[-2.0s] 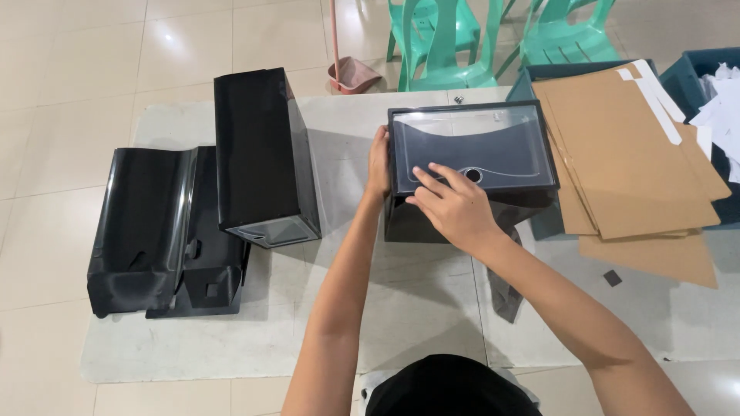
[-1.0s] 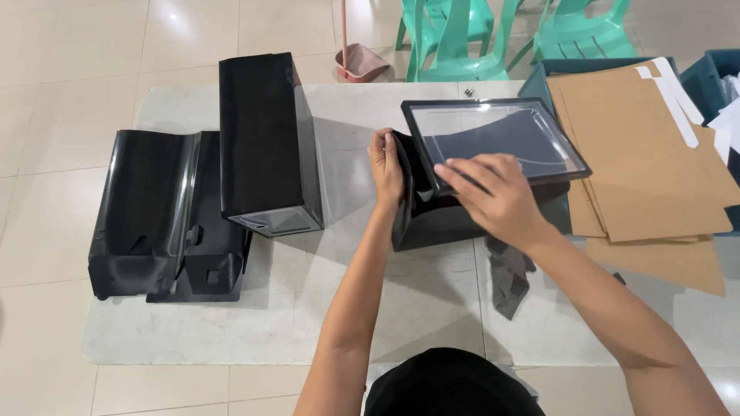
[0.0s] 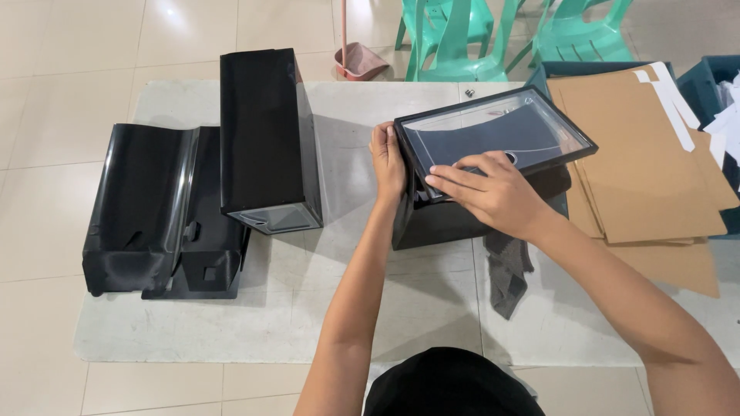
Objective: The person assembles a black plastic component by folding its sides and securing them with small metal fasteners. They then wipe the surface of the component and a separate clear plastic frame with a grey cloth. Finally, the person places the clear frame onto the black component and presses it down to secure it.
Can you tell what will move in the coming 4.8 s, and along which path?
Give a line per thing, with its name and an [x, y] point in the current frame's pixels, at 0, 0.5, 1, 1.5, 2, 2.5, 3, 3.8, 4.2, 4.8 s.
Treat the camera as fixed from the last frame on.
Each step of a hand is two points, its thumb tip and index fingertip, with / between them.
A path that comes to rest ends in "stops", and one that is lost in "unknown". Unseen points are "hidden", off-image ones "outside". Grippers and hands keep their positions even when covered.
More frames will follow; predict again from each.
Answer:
clear plastic door panel with black frame: [495, 140] [488, 150] [489, 155] [498, 157] [517, 158] [511, 169] [508, 167] [506, 168] [502, 150] [502, 151]
left hand: [390, 130]/[399, 129] [391, 129]/[398, 125] [392, 130]/[398, 126] [398, 138]/[406, 125] [416, 155]/[420, 131] [414, 151]/[416, 127] [418, 152]/[418, 127] [421, 219]/[406, 160] [447, 215]/[422, 158] [451, 212]/[420, 154]
right hand: [449, 197]/[430, 178] [433, 214]/[416, 188] [431, 214]/[415, 187] [438, 211]/[423, 183] [467, 208]/[457, 197] [455, 218]/[439, 204] [454, 212]/[437, 197] [453, 213]/[437, 197] [457, 205]/[442, 186] [450, 208]/[437, 185]

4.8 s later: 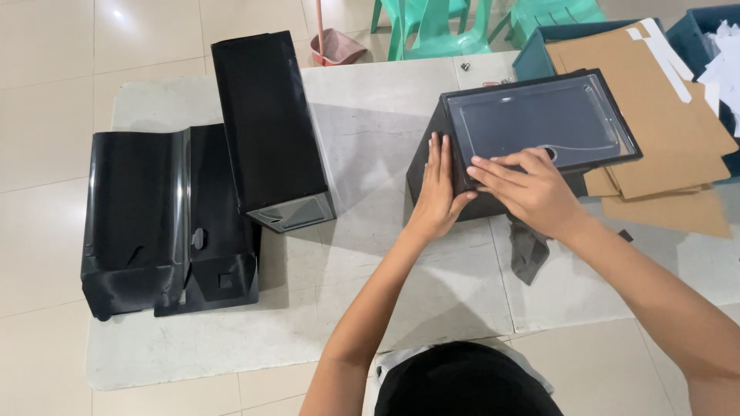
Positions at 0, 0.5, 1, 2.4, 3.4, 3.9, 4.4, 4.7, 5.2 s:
clear plastic door panel with black frame: [539, 127] [547, 128] [549, 126] [537, 122] [525, 118] [511, 121] stops
black folded plastic box body: [474, 188] [484, 191] [509, 194] [530, 190] [523, 191] [513, 190] stops
left hand: [479, 195]/[441, 139] [471, 194]/[452, 145] [478, 197]/[479, 156] [480, 191]/[482, 151] [487, 164]/[473, 157] [499, 185]/[473, 153] [502, 182]/[518, 146] [499, 182]/[516, 146] [492, 180]/[509, 145]
right hand: [486, 191]/[472, 169] [490, 194]/[476, 175] [504, 195]/[484, 178] [585, 175]/[598, 163] [578, 164]/[615, 147] [579, 162]/[604, 143] [581, 162]/[597, 146] [581, 164]/[593, 148] [585, 163]/[598, 146]

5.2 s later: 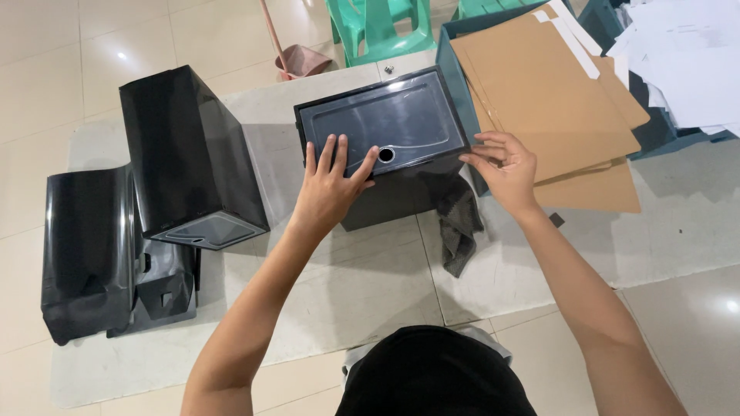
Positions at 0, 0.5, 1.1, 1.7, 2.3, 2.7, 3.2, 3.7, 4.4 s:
clear plastic door panel with black frame: [382, 124] [384, 124] [384, 122] [387, 125] [384, 127] [362, 116] [349, 117] [345, 111] [342, 96]
black folded plastic box body: [395, 188] [396, 189] [396, 188] [394, 189] [389, 191] [369, 178] [347, 174] [347, 171] [366, 165]
left hand: [374, 183]/[378, 150] [374, 184]/[381, 150] [378, 182]/[382, 148] [399, 180]/[386, 152] [391, 174]/[408, 147] [384, 167]/[379, 144] [411, 184]/[400, 151] [398, 172]/[381, 148] [375, 163]/[368, 134]
right hand: [469, 156]/[479, 138] [471, 157]/[478, 138] [469, 159]/[479, 139] [462, 160]/[474, 138] [466, 161]/[474, 138] [436, 170]/[435, 154] [433, 148]/[434, 125] [426, 114]/[423, 86] [426, 125]/[425, 103]

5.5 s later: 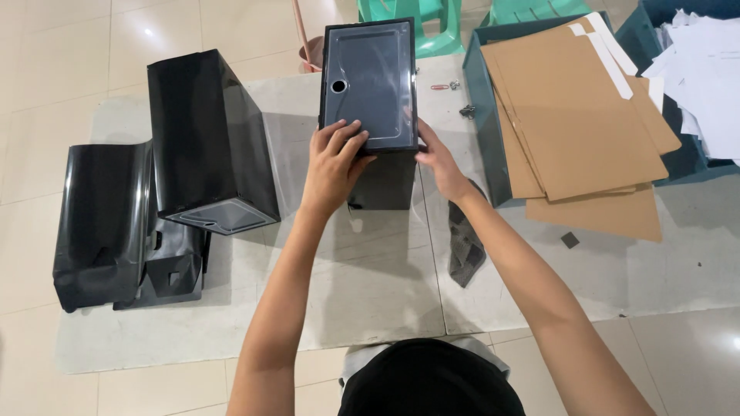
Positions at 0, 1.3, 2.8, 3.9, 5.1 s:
clear plastic door panel with black frame: [369, 86] [386, 94] [387, 94] [388, 92] [379, 87]
left hand: [369, 155]/[362, 131] [368, 161]/[369, 136] [375, 163]/[369, 138] [378, 162]/[380, 135] [392, 165]/[381, 133]
right hand: [412, 155]/[408, 114] [427, 161]/[427, 146] [411, 180]/[422, 160] [416, 171]/[421, 163] [425, 164]/[410, 144]

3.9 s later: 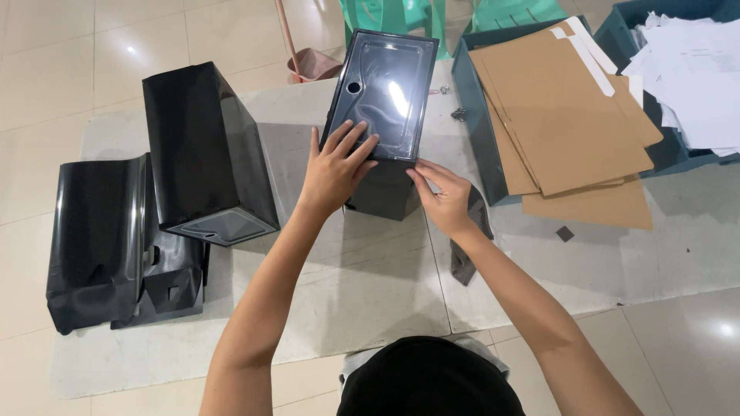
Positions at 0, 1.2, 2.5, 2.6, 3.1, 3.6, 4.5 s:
left hand: [374, 165]/[375, 138] [388, 167]/[376, 136] [393, 167]/[352, 124] [395, 168]/[349, 124] [395, 165]/[337, 141] [394, 165]/[341, 145] [395, 163]/[346, 141]
right hand: [412, 172]/[416, 164] [421, 164]/[405, 145] [399, 153]/[375, 142] [399, 154]/[377, 143] [396, 162]/[379, 144] [395, 164]/[377, 146] [393, 170]/[380, 147]

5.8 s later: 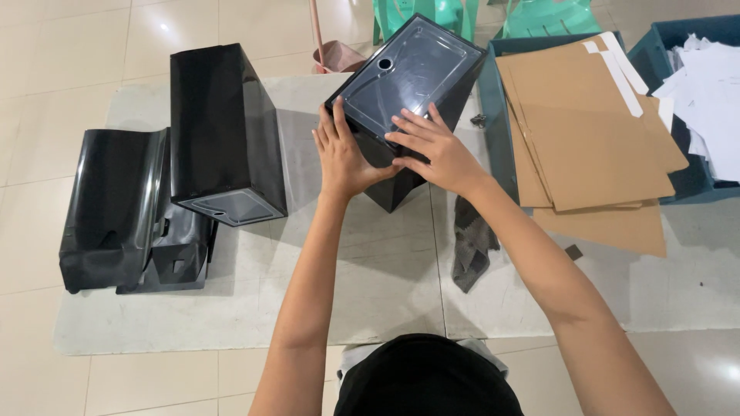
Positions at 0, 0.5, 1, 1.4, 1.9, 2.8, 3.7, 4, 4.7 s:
black folded plastic box body: [394, 157] [395, 157] [395, 159] [394, 159] [391, 161] [387, 158] [395, 150] [395, 142] [401, 143]
left hand: [399, 166]/[335, 100] [399, 166]/[335, 99] [398, 166]/[335, 97] [397, 168]/[339, 100] [395, 168]/[342, 100] [383, 169]/[333, 98] [361, 156]/[350, 136] [356, 154]/[343, 137] [392, 157]/[368, 127]
right hand: [397, 165]/[388, 137] [395, 162]/[389, 141] [391, 163]/[389, 142] [391, 163]/[392, 134] [387, 160]/[391, 133] [393, 161]/[392, 128] [405, 131]/[390, 116] [392, 123]/[377, 109] [397, 124]/[381, 107]

